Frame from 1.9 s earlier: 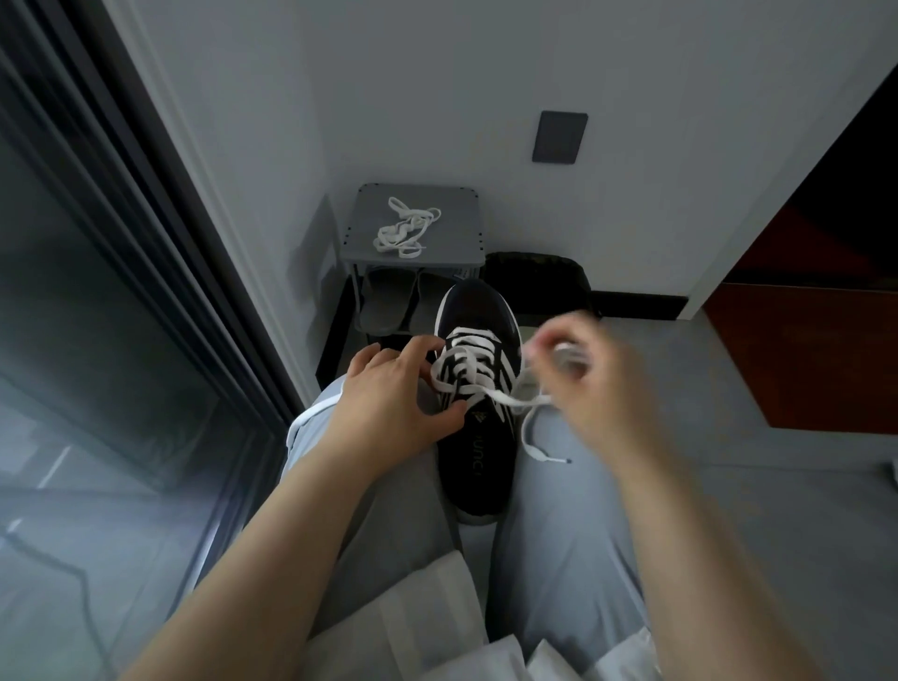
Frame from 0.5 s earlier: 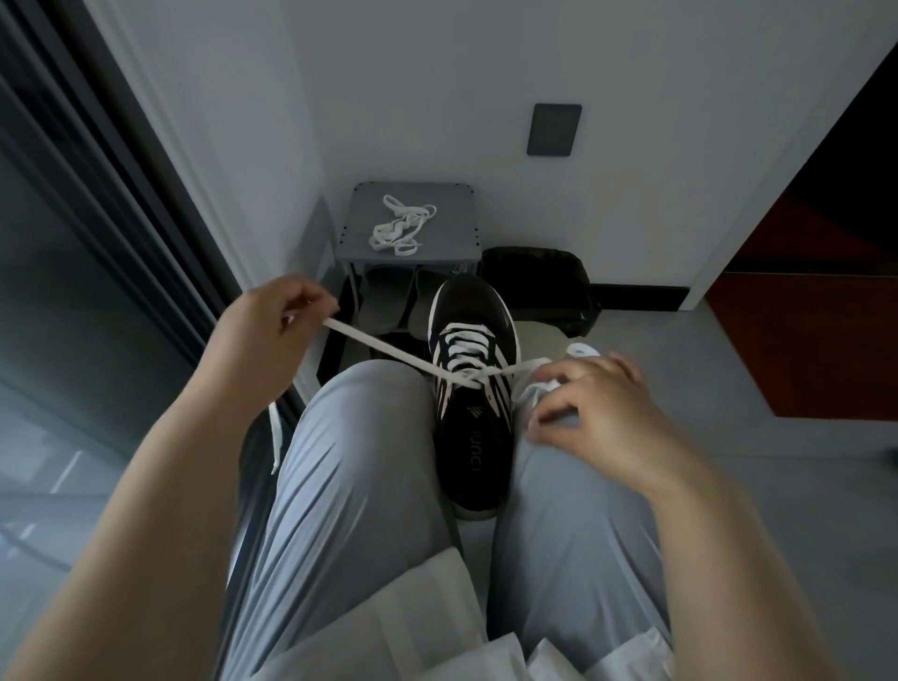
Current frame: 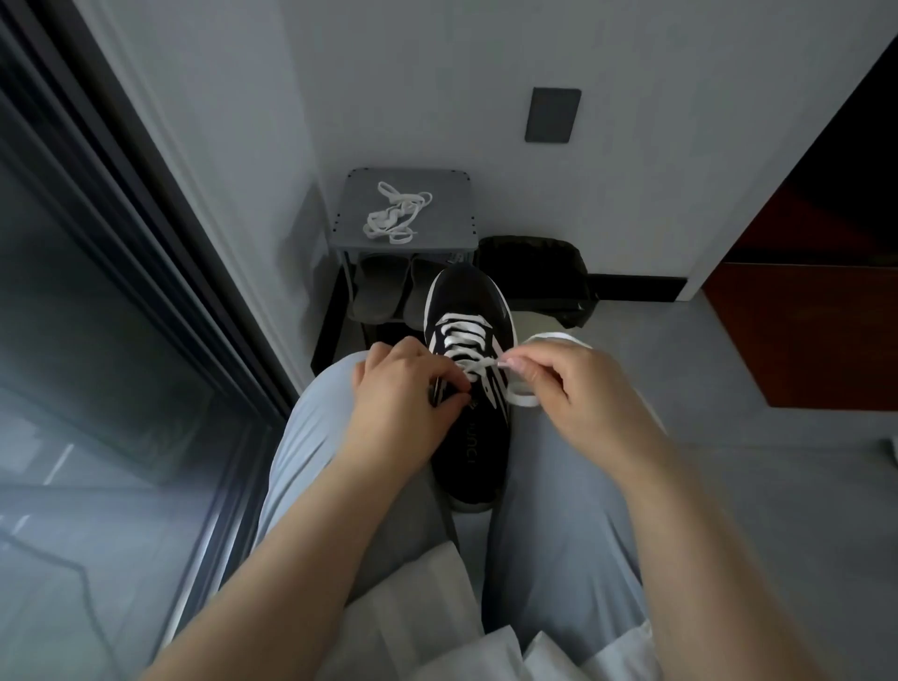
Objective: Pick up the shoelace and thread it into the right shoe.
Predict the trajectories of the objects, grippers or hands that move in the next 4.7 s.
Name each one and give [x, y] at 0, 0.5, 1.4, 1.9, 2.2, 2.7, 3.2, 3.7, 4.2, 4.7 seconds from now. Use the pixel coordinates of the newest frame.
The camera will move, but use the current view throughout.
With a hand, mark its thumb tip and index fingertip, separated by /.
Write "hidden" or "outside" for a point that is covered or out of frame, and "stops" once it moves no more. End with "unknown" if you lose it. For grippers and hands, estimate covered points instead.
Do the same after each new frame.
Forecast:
left hand: [469, 387]/[470, 376] [479, 385]/[476, 370] [476, 381]/[479, 365] [474, 381]/[478, 367] [473, 381]/[479, 365] [477, 385]/[480, 367] [437, 390]/[441, 393] [301, 325]/[296, 328] [384, 358]/[366, 382] [342, 335]/[313, 320]
right hand: [506, 356]/[490, 358] [492, 372]/[490, 379] [499, 380]/[483, 369] [492, 378]/[497, 387] [485, 379]/[481, 390] [481, 378]/[482, 384] [486, 354]/[494, 355] [534, 348]/[522, 348] [563, 313]/[554, 311] [557, 297]/[551, 301]

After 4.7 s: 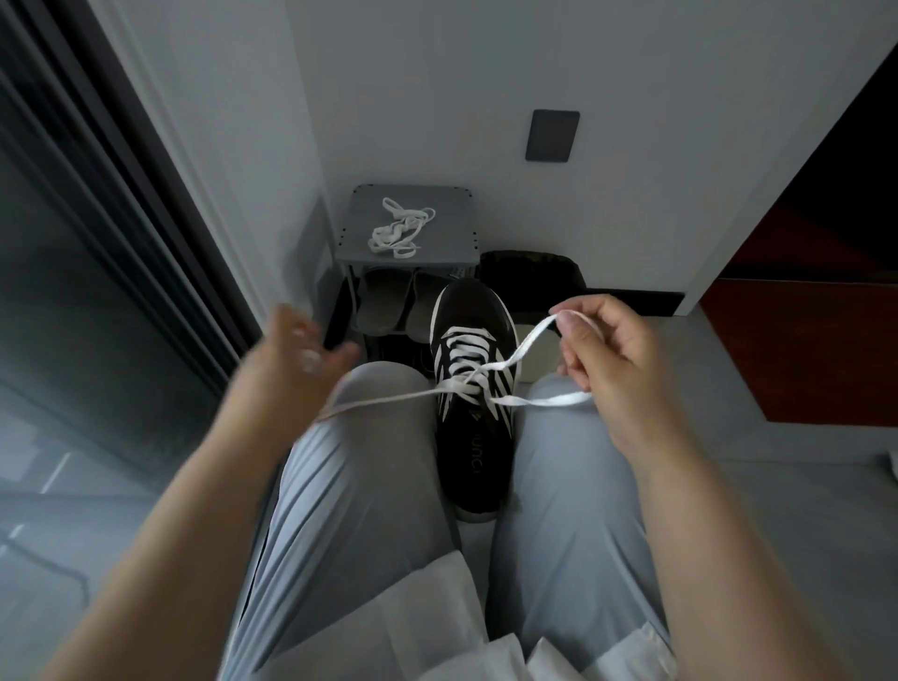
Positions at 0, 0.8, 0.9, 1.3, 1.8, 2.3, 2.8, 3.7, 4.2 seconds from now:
white flat shoelace: [471, 375] [459, 378] [456, 381] [470, 377] [452, 393] [462, 399] [438, 406] [450, 399] [451, 396]
left hand: [350, 347]/[321, 332] [271, 297]/[283, 323] [248, 306]/[234, 329] [462, 394]/[448, 384] [353, 388]/[353, 426] [453, 386]/[444, 371] [467, 319]/[489, 313] [448, 383]/[449, 387] [440, 390]/[442, 396]
right hand: [557, 312]/[552, 316] [525, 371]/[507, 333] [509, 380]/[495, 341] [503, 375]/[496, 354] [490, 385]/[496, 383] [466, 406]/[467, 399] [404, 390]/[432, 405] [451, 384]/[454, 381] [449, 401]/[450, 392]

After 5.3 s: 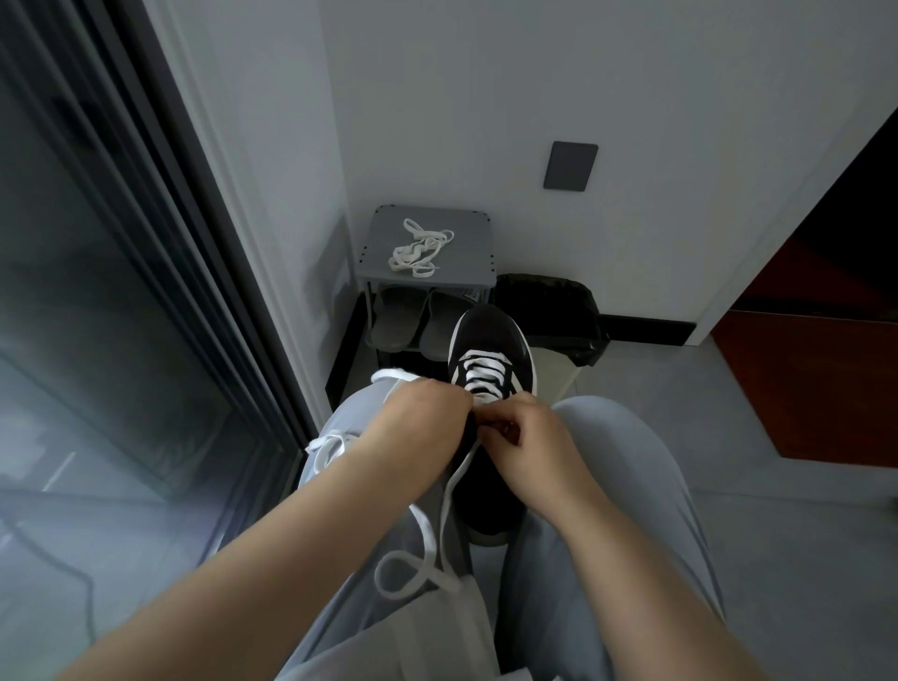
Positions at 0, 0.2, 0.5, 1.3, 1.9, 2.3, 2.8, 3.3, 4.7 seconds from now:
white flat shoelace: [477, 406] [472, 407] [475, 406] [487, 406] [490, 409] [495, 415] [498, 414] [499, 413] [482, 408]
left hand: [468, 422]/[454, 422] [439, 403]/[460, 404] [450, 400]/[470, 378] [469, 419]/[446, 336] [477, 428]/[457, 357] [481, 424]/[465, 402] [493, 406]/[488, 410] [502, 429]/[475, 397] [352, 527]/[321, 489]
right hand: [481, 419]/[461, 408] [471, 423]/[464, 411] [469, 425]/[461, 408] [617, 358]/[619, 369] [531, 381]/[541, 407] [614, 333]/[630, 373] [519, 418]/[537, 423] [540, 412]/[547, 423] [523, 386]/[520, 417]

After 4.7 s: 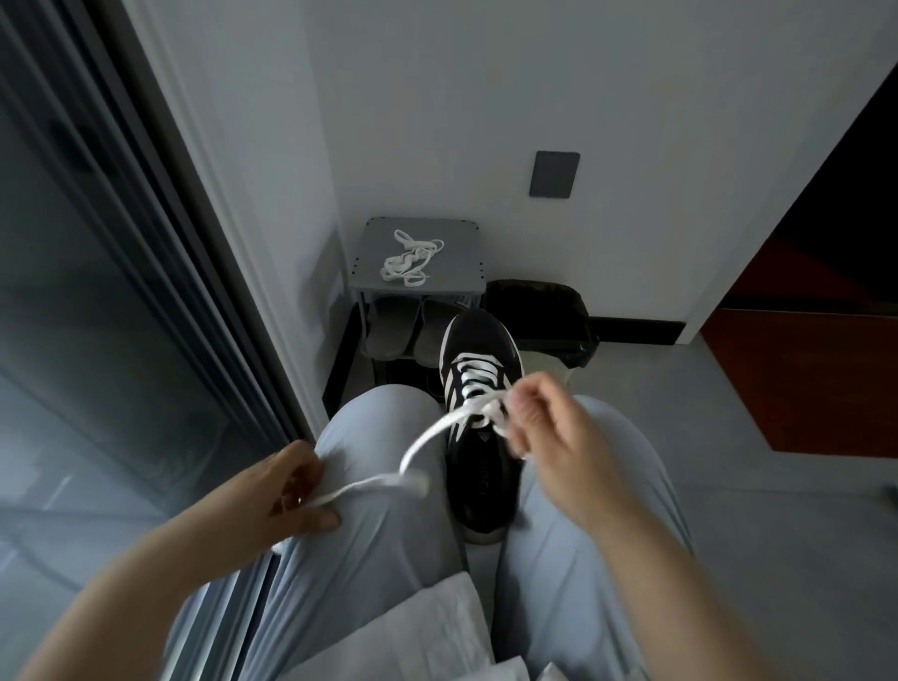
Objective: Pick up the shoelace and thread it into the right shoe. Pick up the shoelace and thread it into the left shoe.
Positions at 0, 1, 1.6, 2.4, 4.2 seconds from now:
white flat shoelace: [471, 409] [540, 380] [509, 420] [490, 434] [494, 438]
left hand: [350, 527]/[320, 493] [492, 281]/[499, 334] [512, 509]/[518, 503] [472, 497]/[482, 505] [424, 491]/[414, 496]
right hand: [508, 386]/[506, 415] [507, 422]/[494, 420] [525, 391]/[499, 411] [501, 480]/[501, 480] [511, 399]/[513, 410]

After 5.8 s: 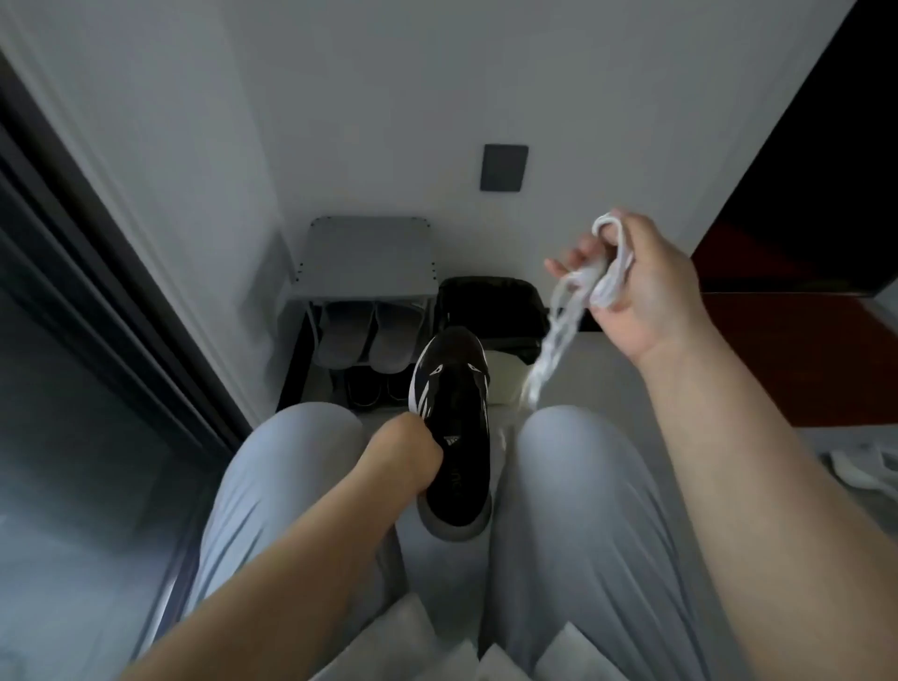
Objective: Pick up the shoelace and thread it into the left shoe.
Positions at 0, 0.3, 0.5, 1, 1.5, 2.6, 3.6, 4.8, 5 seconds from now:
black sneaker with white stripes: [453, 431] [455, 450] [458, 450] [468, 455] [452, 456] stops
white flat shoelace: [575, 298] [629, 358] [563, 426] [551, 321] [530, 399] [492, 410] [527, 411] [519, 419] [471, 395]
left hand: [421, 443]/[426, 450] [425, 471]/[423, 466] [422, 469]/[420, 421] [446, 473]/[428, 408] [423, 365]/[432, 391] [462, 382]/[474, 338] [386, 322]/[411, 341] [473, 418]/[469, 425] [398, 351]/[406, 372]
right hand: [598, 214]/[599, 232] [585, 266]/[591, 291] [531, 419]/[559, 417] [555, 275]/[547, 288] [576, 343]/[585, 371] [474, 379]/[471, 365] [600, 335]/[589, 331] [546, 342]/[536, 360] [493, 424]/[503, 427]

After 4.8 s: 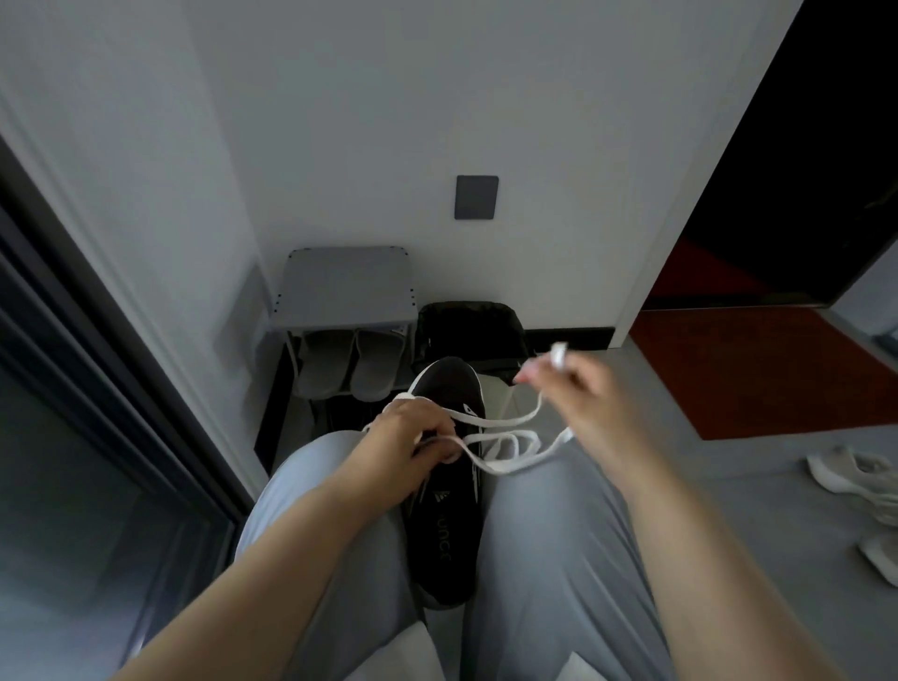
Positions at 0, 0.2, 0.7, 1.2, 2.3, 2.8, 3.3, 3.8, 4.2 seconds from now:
white flat shoelace: [502, 438] [454, 417] [481, 403] [480, 418] [472, 350] [501, 387] [399, 305] [389, 298] [361, 268]
left hand: [457, 440]/[453, 447] [378, 376]/[388, 396] [337, 302]/[359, 316] [350, 301]/[363, 310] [522, 216]/[539, 198] [461, 354]/[463, 328] [395, 245]/[420, 280] [368, 254]/[392, 275] [243, 180]/[267, 195]
right hand: [524, 360]/[515, 378] [477, 445]/[487, 447] [593, 338]/[588, 354] [583, 392]/[592, 410] [425, 398]/[427, 379] [481, 306]/[478, 323] [428, 330]/[434, 311] [412, 387]/[420, 366] [486, 326]/[486, 353]

